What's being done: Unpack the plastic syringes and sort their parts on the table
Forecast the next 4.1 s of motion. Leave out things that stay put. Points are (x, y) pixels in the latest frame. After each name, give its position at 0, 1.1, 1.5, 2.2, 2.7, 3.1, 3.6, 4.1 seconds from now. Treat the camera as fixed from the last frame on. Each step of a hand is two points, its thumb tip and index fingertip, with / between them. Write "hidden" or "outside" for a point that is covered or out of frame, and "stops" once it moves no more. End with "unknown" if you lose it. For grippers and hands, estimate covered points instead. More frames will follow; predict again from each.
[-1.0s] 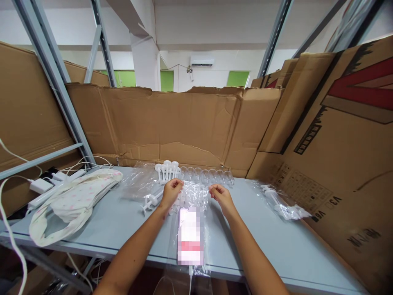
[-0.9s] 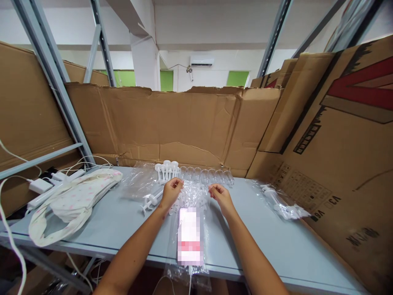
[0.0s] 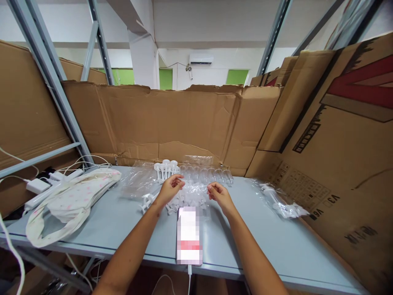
empty clear plastic bag: (196, 176) (191, 174) (193, 182) (193, 181) (190, 177) (156, 155) (140, 176) (137, 180)
left hand: (185, 184)/(184, 180) (187, 183)/(189, 180) (190, 186)/(189, 180) (184, 187)/(184, 177) (178, 183)/(185, 172) (142, 175)/(146, 163) (124, 183)/(128, 172) (165, 196)/(164, 188)
right hand: (208, 186)/(209, 190) (205, 188)/(200, 183) (202, 188)/(199, 184) (202, 189)/(204, 178) (202, 192)/(204, 175) (202, 190)/(204, 176) (203, 191)/(204, 177) (201, 191)/(199, 182)

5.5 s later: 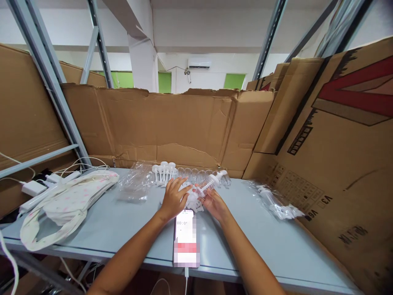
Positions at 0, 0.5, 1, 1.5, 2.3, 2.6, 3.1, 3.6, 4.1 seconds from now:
clear syringe barrel: (205, 186) (201, 189) (202, 192) (199, 190) (197, 191) (196, 193) (197, 193) (198, 192) (205, 189)
white syringe plunger: (218, 177) (217, 184) (222, 189) (216, 185) (216, 187) (215, 189) (214, 188) (216, 187) (222, 187)
small white syringe nozzle: (193, 193) (187, 196) (188, 197) (188, 198) (186, 196) (183, 197) (184, 197) (184, 197) (175, 190)
left hand: (187, 194)/(194, 188) (188, 196)/(187, 198) (187, 192)/(187, 202) (192, 202)/(187, 201) (190, 200)/(188, 195) (182, 192)/(185, 204) (187, 193)/(186, 200) (187, 193)/(185, 200) (176, 189)/(174, 190)
right hand: (207, 190)/(203, 186) (201, 192)/(199, 192) (200, 197)/(199, 189) (198, 195)/(196, 191) (199, 195)/(199, 187) (196, 197)/(197, 190) (197, 196)/(197, 190) (199, 193)/(199, 187) (203, 191)/(204, 184)

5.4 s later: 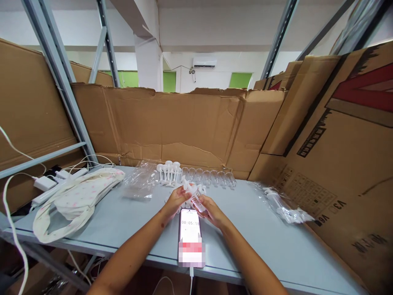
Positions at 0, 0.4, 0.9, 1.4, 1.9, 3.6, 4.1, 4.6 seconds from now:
clear syringe barrel: (197, 202) (198, 203) (205, 202) (207, 198) (221, 187) (245, 180) stops
white syringe plunger: (188, 187) (186, 185) (171, 165) (162, 165) (160, 172) stops
left hand: (192, 194)/(195, 186) (185, 186)/(191, 181) (169, 162)/(173, 159) (162, 174)/(168, 170) (159, 179)/(166, 176) (175, 191)/(179, 190) stops
right hand: (201, 197)/(195, 205) (199, 198)/(196, 204) (200, 194)/(200, 201) (202, 191)/(203, 199) (219, 186)/(220, 184) unknown

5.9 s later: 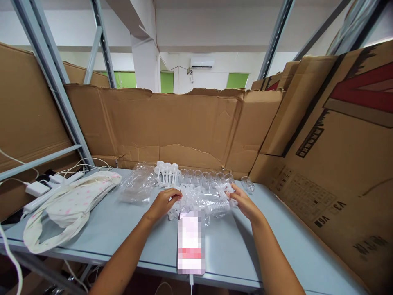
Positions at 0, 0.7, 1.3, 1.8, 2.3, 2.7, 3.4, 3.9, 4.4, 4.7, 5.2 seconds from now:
clear plastic bag with white tips: (210, 200) (210, 193) (210, 194) (211, 196) (215, 200) (226, 199) (250, 215) (261, 221) stops
clear syringe barrel: (215, 205) (222, 197) (214, 196) (213, 197) (213, 202) (209, 198) (200, 190) (200, 193) (208, 184) (201, 187) (200, 191)
white syringe plunger: (193, 205) (201, 193) (194, 192) (191, 192) (190, 196) (187, 191) (175, 184) (178, 182) (217, 156) (214, 170) (215, 180)
left hand: (180, 197)/(183, 198) (168, 182)/(167, 183) (182, 194)/(184, 189) (183, 191)/(184, 182) (186, 200)/(189, 192) (183, 188)/(182, 186) (167, 181)/(167, 179) (171, 179)/(172, 176) (181, 180)/(181, 170) (196, 198)/(193, 190) (193, 201)/(189, 204)
right hand: (227, 193)/(223, 188) (233, 191)/(231, 186) (230, 192)/(228, 187) (230, 195)/(226, 187) (231, 197)/(227, 190) (252, 203)/(248, 196) (273, 219)/(281, 216) (238, 202)/(238, 186) (206, 177)/(205, 171) (204, 178)/(205, 176) (205, 184)/(206, 183)

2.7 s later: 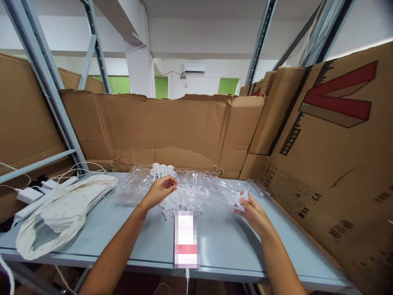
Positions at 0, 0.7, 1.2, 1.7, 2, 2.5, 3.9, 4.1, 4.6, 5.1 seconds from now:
clear plastic bag with white tips: (216, 194) (240, 209) stops
clear syringe barrel: (200, 193) (193, 188) (193, 190) (200, 182) (194, 186) (193, 190) stops
white syringe plunger: (181, 188) (170, 183) (173, 181) (208, 156) (206, 169) (207, 179) stops
left hand: (178, 187)/(177, 186) (163, 182)/(162, 180) (166, 179)/(167, 177) (176, 179)/(175, 170) (190, 197)/(188, 189) (188, 200)/(184, 202) (184, 195)/(183, 196) (183, 197)/(182, 196) (181, 192)/(182, 194) (176, 188)/(180, 203)
right hand: (241, 198)/(239, 192) (261, 213)/(270, 209) (228, 197)/(229, 183) (199, 175)/(198, 170) (197, 177)/(198, 175) (198, 182)/(200, 182) (200, 183)/(201, 180) (199, 182)/(200, 182) (199, 183)/(201, 180) (196, 185)/(199, 181)

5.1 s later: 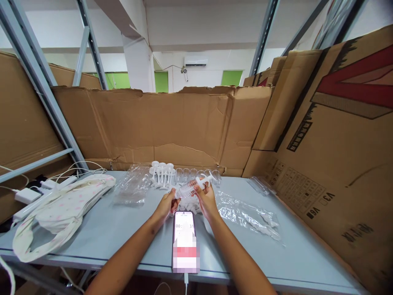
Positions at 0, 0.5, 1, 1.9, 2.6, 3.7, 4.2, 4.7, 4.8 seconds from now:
clear syringe barrel: (189, 188) (189, 189) (197, 184) (191, 203) (182, 209) (194, 189) (201, 183) (207, 178) (207, 177)
white syringe plunger: (207, 179) (209, 179) (216, 177) (184, 182) (177, 191) (165, 169) (162, 166) (164, 169) (164, 169)
small white syringe nozzle: (176, 194) (174, 195) (167, 189) hidden hidden hidden hidden hidden hidden
left hand: (174, 188)/(179, 203) (175, 189)/(179, 202) (170, 191)/(170, 185) (177, 192)/(183, 183) (181, 192)/(185, 188) (159, 164)/(162, 163) (163, 171)/(165, 170) (160, 180)/(165, 179) (161, 180)/(166, 179)
right hand: (195, 185)/(199, 180) (198, 184)/(201, 179) (205, 180)/(208, 176) (195, 188)/(183, 194) (184, 193)/(173, 199) (193, 195)/(191, 185) (202, 185)/(202, 183) (207, 181)/(208, 179) (207, 180)/(208, 178)

